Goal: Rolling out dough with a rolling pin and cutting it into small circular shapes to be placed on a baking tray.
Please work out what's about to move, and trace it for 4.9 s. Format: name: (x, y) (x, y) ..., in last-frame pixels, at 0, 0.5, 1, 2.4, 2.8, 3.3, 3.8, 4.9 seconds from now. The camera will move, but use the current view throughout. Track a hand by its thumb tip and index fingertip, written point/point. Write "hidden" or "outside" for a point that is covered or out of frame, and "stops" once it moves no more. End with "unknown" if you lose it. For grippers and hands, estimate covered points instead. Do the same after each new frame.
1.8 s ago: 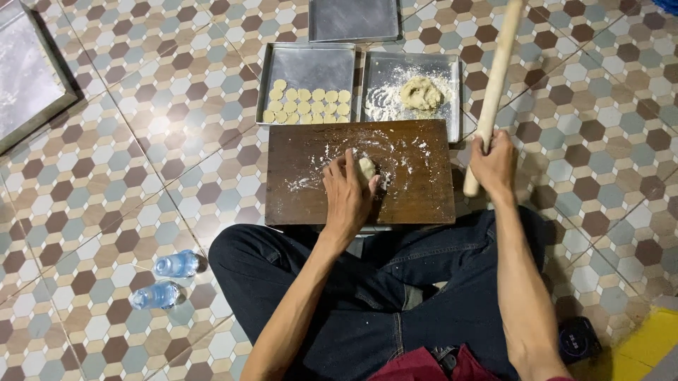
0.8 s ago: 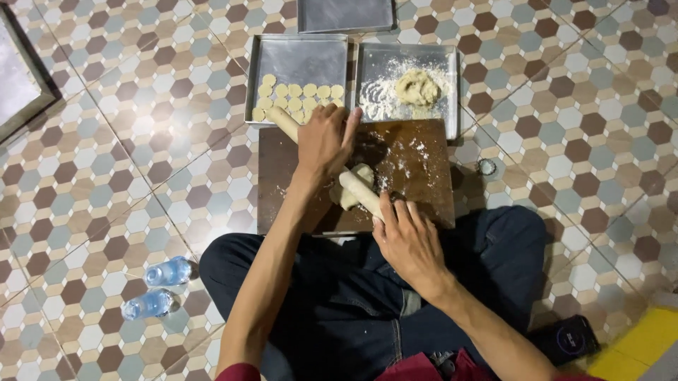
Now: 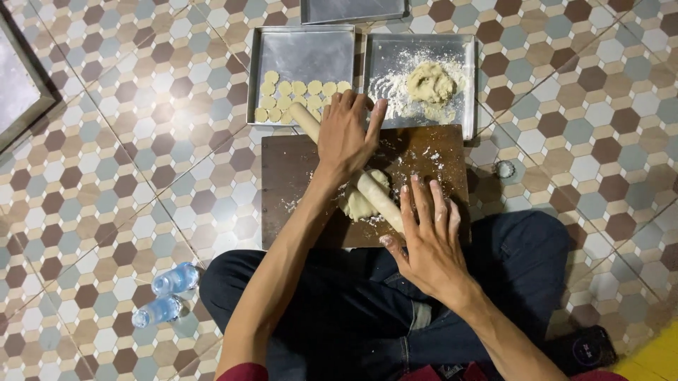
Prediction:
long wooden rolling pin: (357, 175) (370, 168) (376, 164) (381, 179) (377, 174) (388, 152) (391, 148) (374, 171)
left hand: (382, 101)/(369, 114) (404, 86)/(386, 104) (419, 87)/(398, 101) (368, 201)/(366, 200) (369, 222)/(373, 197) (381, 218)/(373, 194) (383, 213)/(350, 179) (345, 193)/(348, 170)
right hand: (385, 234)/(404, 192) (385, 229)/(416, 178) (407, 222)/(410, 203) (415, 211)/(409, 187) (365, 195)/(384, 162) (386, 151)/(408, 120) (397, 160)/(403, 147) (396, 187)/(390, 172)

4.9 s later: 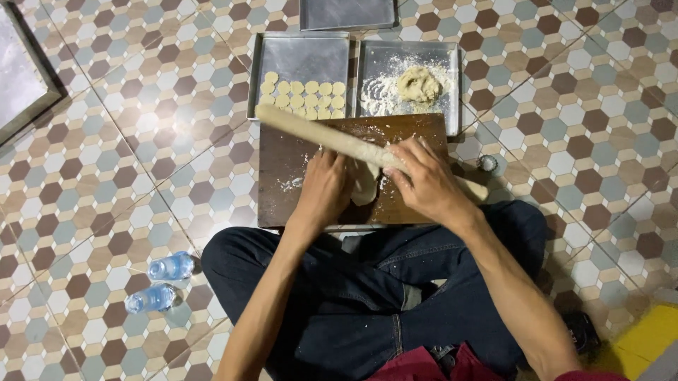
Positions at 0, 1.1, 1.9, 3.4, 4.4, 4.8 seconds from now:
long wooden rolling pin: (373, 152) (366, 181) (370, 177) (370, 166) (368, 157) (367, 152)
small piece of pale dough: (364, 182) (361, 164) stops
left hand: (347, 174)/(350, 154) (342, 149)/(334, 164) (348, 154)/(338, 165) (340, 129)/(329, 162) (338, 119)/(327, 152) (340, 124)/(335, 139)
right hand: (393, 166)/(387, 153) (399, 175)/(410, 184) (400, 154)/(415, 173) (406, 143)/(421, 159) (399, 141)/(415, 156) (402, 121)/(414, 143)

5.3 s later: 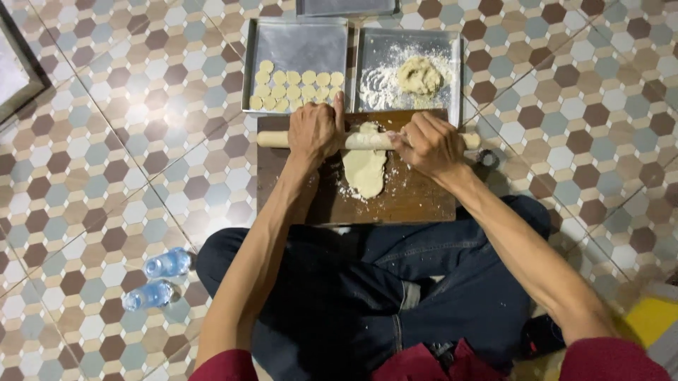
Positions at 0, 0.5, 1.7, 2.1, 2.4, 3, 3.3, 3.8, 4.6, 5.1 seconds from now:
long wooden rolling pin: (368, 140) (369, 134) (368, 121) (368, 133) (369, 143) (369, 166) (371, 176) (370, 151) (370, 142) (368, 166)
small piece of pale dough: (364, 161) (364, 161) (364, 161) (364, 161) (364, 161) (370, 187) (368, 197) (372, 161) (375, 180) (362, 198)
left hand: (343, 100)/(330, 129) (343, 97)/(332, 128) (354, 69)/(336, 102) (350, 97)/(332, 96) (353, 115)/(334, 107) (355, 161)/(334, 138) (354, 179)/(336, 151) (358, 132)/(339, 107) (368, 183)/(369, 181) (347, 207)/(345, 206)
right hand: (391, 133)/(409, 139) (396, 108)/(418, 133) (393, 91)/(403, 96) (387, 115)/(397, 73) (390, 134)/(405, 89) (386, 180)/(404, 133) (386, 197)/(403, 154) (395, 152)/(400, 115) (400, 150)/(402, 137) (395, 181)/(391, 161)

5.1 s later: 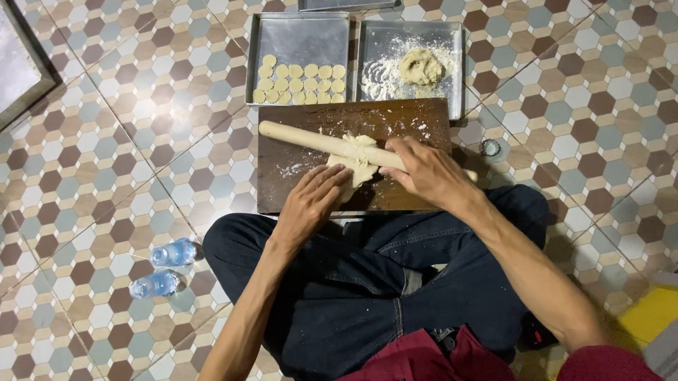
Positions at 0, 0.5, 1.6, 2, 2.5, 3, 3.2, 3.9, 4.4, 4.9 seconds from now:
long wooden rolling pin: (367, 152) (375, 145) (389, 132) (409, 120) (420, 110) (417, 110) (421, 111) (423, 109) (371, 147) (364, 164)
small piece of pale dough: (355, 163) (362, 157) (361, 153) (365, 150) (355, 155) (362, 157) (369, 157) (373, 136) (361, 165) (362, 155)
left hand: (345, 188)/(343, 188) (348, 181)/(347, 177) (383, 195)/(375, 156) (390, 179)/(377, 158) (397, 169)/(392, 137) (385, 144)/(388, 118) (380, 145)/(381, 122) (355, 105)/(348, 108) (336, 168)/(325, 158) (329, 131)/(323, 137)
right hand: (392, 167)/(388, 146) (396, 164)/(400, 147) (406, 158)/(410, 141) (423, 140)/(421, 130) (431, 139)/(435, 122) (430, 143)/(437, 126) (435, 144)/(441, 127) (434, 147)/(442, 127) (403, 159)/(399, 142) (389, 174)/(387, 161)

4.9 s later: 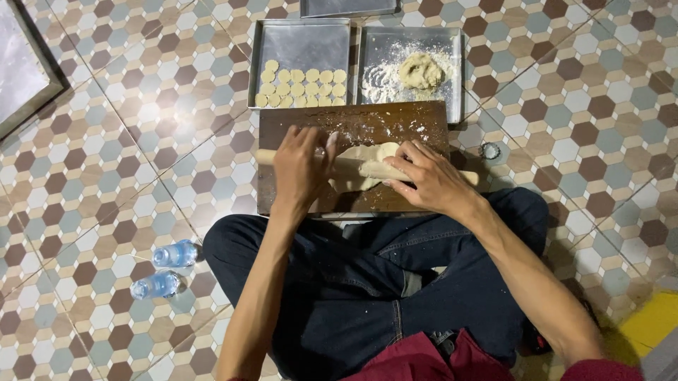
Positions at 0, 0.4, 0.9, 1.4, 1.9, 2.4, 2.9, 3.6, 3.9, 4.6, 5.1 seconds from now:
long wooden rolling pin: (367, 168) (365, 167) (367, 162) (366, 151) (365, 151) (365, 167) (367, 138) (366, 140) (364, 129) (364, 139) (363, 121)
left hand: (332, 136)/(326, 142) (350, 130)/(340, 144) (351, 122)/(339, 157) (352, 93)/(344, 104) (350, 99)/(333, 102) (350, 140)/(337, 122) (353, 88)/(345, 85) (350, 108)/(335, 118) (348, 83)/(329, 87) (355, 115)/(335, 104) (355, 83)/(331, 63)
right hand: (391, 179)/(390, 165) (415, 153)/(427, 164) (409, 143)/(426, 161) (416, 103)/(425, 91) (410, 112)/(423, 81) (409, 144)/(428, 105) (419, 108)/(423, 79) (415, 105)/(425, 123) (401, 87)/(423, 61) (402, 121)/(416, 89) (402, 75)/(421, 39)

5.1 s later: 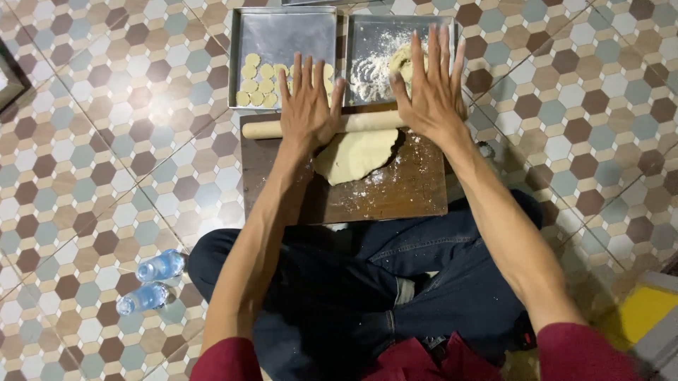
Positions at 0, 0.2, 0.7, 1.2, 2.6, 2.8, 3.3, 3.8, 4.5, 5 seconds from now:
long wooden rolling pin: (354, 123) (353, 114) (352, 140) (355, 163) (360, 151) (364, 149) (364, 115) (355, 107) (349, 118) (358, 123)
small piece of pale dough: (356, 152) (356, 152) (356, 152) (363, 164) (355, 174) stops
left hand: (344, 83)/(318, 57) (340, 65)/(316, 46) (343, 124)/(320, 96) (347, 174)/(324, 135) (349, 198)/(353, 187) (352, 200)/(352, 192) (368, 198)/(360, 179) (381, 136)/(372, 114) (363, 133)/(378, 135) (356, 142)/(359, 139)
right hand: (396, 74)/(416, 32) (392, 60)/(412, 19) (392, 124)/(406, 78) (390, 175)/(407, 130) (414, 165)/(413, 149) (413, 164)/(409, 142) (416, 139)/(412, 138) (414, 151)/(404, 172) (410, 181)/(402, 167) (400, 196)/(409, 171)

